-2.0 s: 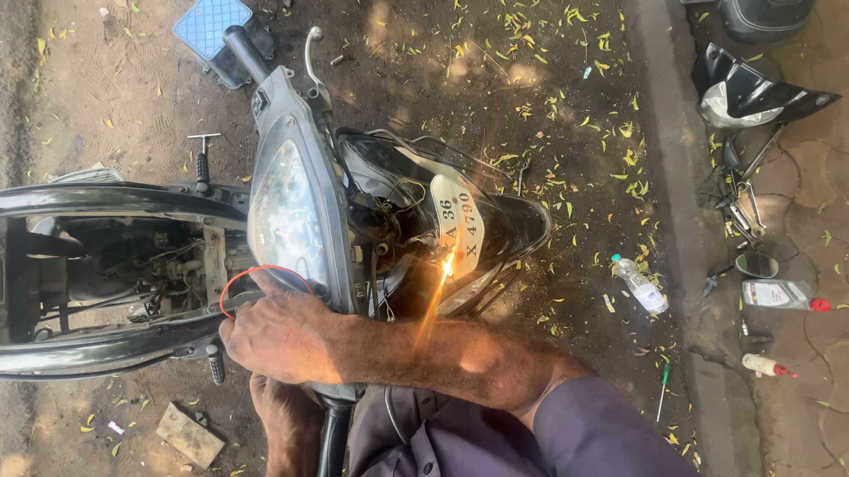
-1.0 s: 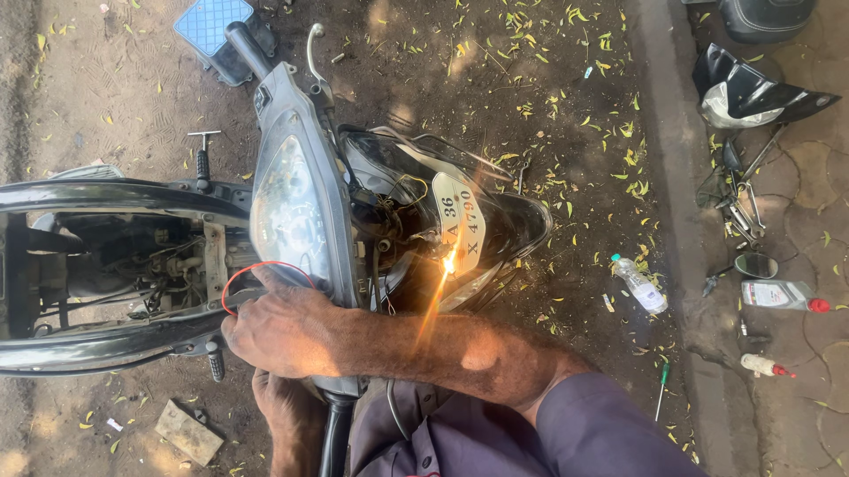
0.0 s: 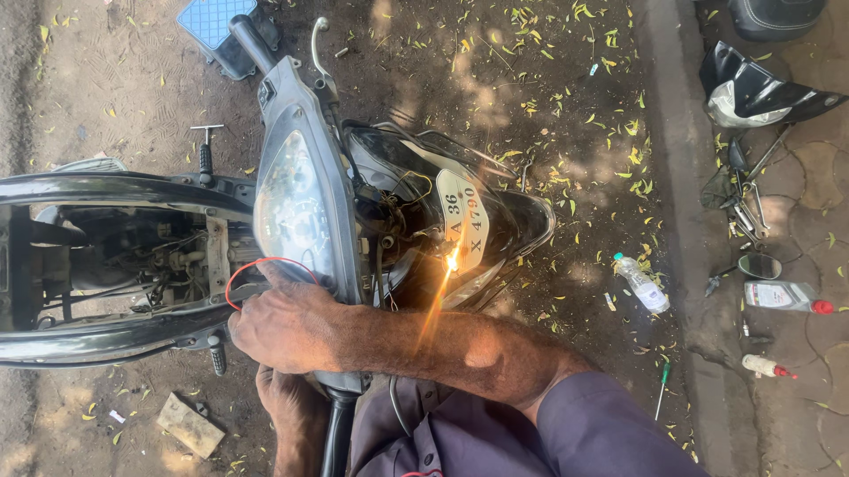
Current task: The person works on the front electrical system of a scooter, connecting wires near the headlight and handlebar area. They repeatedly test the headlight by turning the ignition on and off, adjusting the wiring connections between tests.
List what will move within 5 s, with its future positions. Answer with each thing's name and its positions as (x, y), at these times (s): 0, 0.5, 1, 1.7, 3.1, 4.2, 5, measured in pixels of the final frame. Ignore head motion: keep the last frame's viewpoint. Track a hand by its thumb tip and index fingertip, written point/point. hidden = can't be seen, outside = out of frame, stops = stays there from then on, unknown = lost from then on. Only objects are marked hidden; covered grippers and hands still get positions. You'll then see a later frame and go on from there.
red jumper wire: (255, 262) (251, 264) (252, 262) (258, 259) (264, 240) (260, 239) (257, 262)
dirty beige rag: hidden hidden hidden hidden hidden (323, 379) (307, 395)
left hand: (284, 343)/(290, 329) (284, 344)/(291, 329) (282, 342)/(289, 326) (285, 341)/(295, 328) (307, 332)/(308, 318) (302, 341)/(305, 332) (282, 346)/(282, 324)
right hand: (263, 346)/(263, 333) (260, 342)/(257, 328) (267, 342)/(267, 330) (269, 342)/(269, 334) (281, 330)/(285, 304) (274, 327)/(274, 305) (273, 347)/(273, 330)

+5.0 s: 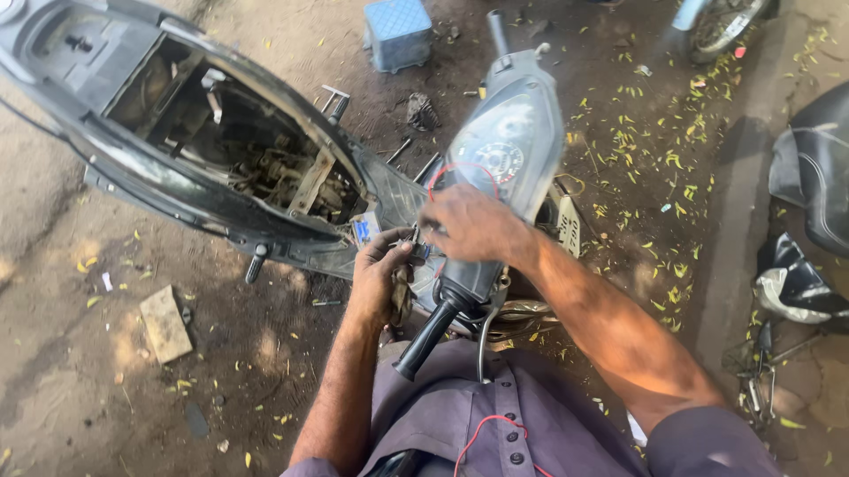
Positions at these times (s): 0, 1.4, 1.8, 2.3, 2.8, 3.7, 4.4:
red jumper wire: (460, 166) (462, 186) (489, 198) (483, 206) (488, 210) (490, 220) (486, 218)
small black switch: (415, 245) (354, 270) (419, 278) (420, 277) (426, 278) (416, 270) (413, 271)
dirty beige rag: (401, 299) (355, 311) (406, 319) (410, 318) (416, 320) (416, 323) (406, 325)
blue wire connector: hidden (430, 254) (437, 259) (446, 265) (443, 265) (434, 259) (431, 257)
left hand: (409, 247)/(411, 232) (344, 262)/(353, 253) (401, 276)/(425, 260) (410, 278)/(429, 254) (413, 273)/(431, 255) (419, 272)/(418, 255) (411, 271)/(414, 260)
right hand: (426, 236)/(424, 227) (435, 263)/(434, 250) (458, 270)/(454, 253) (453, 277)/(446, 263) (435, 281)/(436, 253) (440, 281)/(433, 257) (437, 281)/(429, 260)

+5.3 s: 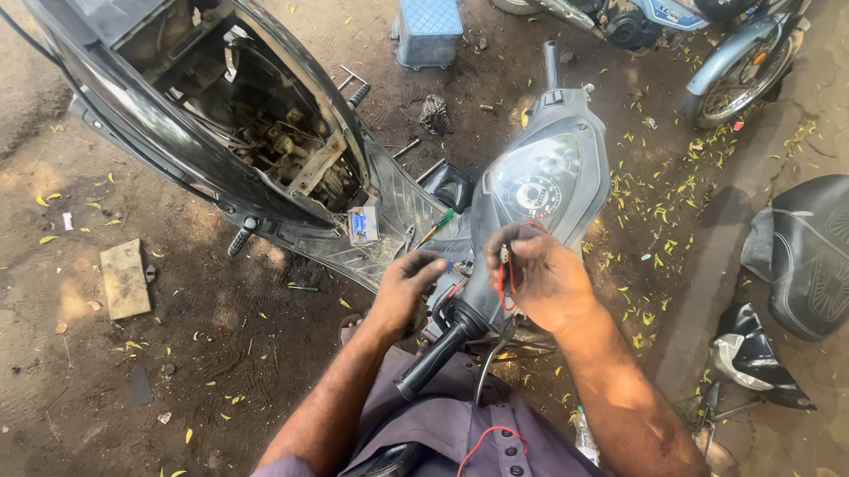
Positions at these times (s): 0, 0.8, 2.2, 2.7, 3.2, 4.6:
red jumper wire: (508, 260) (495, 224) (493, 235) (490, 231) (494, 228) (489, 244)
small black switch: hidden (428, 283) (430, 278) (423, 273) (430, 273) (420, 262)
left hand: (437, 267)/(440, 269) (429, 260)/(434, 266) (419, 272)/(430, 259) (430, 272)/(426, 255) (433, 274)/(431, 255) (414, 263)/(419, 243)
right hand: (522, 247)/(503, 250) (456, 273)/(462, 269) (450, 285)/(455, 277) (448, 282)/(457, 276) (455, 279)/(458, 267) (452, 281)/(457, 274)

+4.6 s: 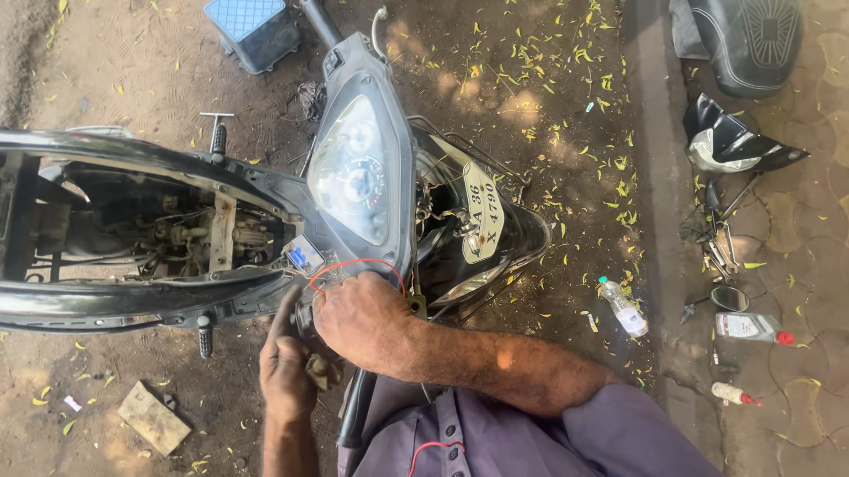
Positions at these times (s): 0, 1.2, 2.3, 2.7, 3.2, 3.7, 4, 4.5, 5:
small black switch: (304, 315) (304, 313) (322, 314) (324, 319) (321, 320) (313, 316) (318, 310) (316, 312) (314, 319)
dirty beige rag: (321, 370) (328, 355) (342, 365) (341, 372) (344, 362) (331, 363) (338, 360) (339, 359) (327, 364)
left hand: (291, 325)/(298, 295) (277, 310)/(311, 290) (310, 310)/(316, 291) (310, 314)/(318, 297) (304, 314)/(311, 302) (299, 318)/(304, 299) (306, 313)/(305, 296) (308, 316)/(314, 296) (297, 325)/(314, 302)

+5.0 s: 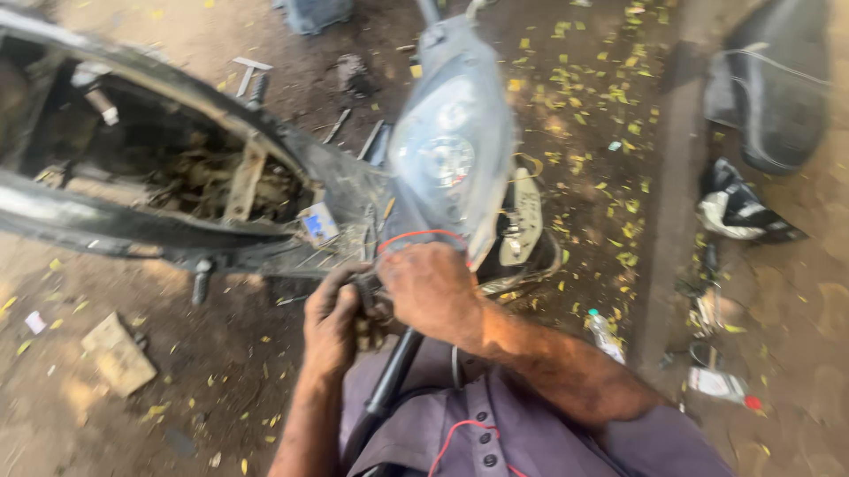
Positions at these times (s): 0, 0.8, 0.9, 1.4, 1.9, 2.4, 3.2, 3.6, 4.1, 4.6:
small black switch: (365, 282) (359, 271) (361, 273) (367, 288) (365, 288) (368, 280) (364, 283) (366, 283) (367, 283) (334, 285)
dirty beige rag: (371, 329) (376, 317) (379, 319) (370, 341) (372, 340) (365, 334) (370, 329) (368, 333) (366, 336) (345, 341)
left hand: (351, 284)/(365, 266) (349, 281)/(350, 261) (352, 281)/(352, 264) (350, 296)/(367, 268) (337, 283)/(363, 267) (365, 287)/(361, 255) (365, 286)/(363, 270) (363, 284)/(365, 269) (361, 284)/(371, 277) (308, 277)/(341, 261)

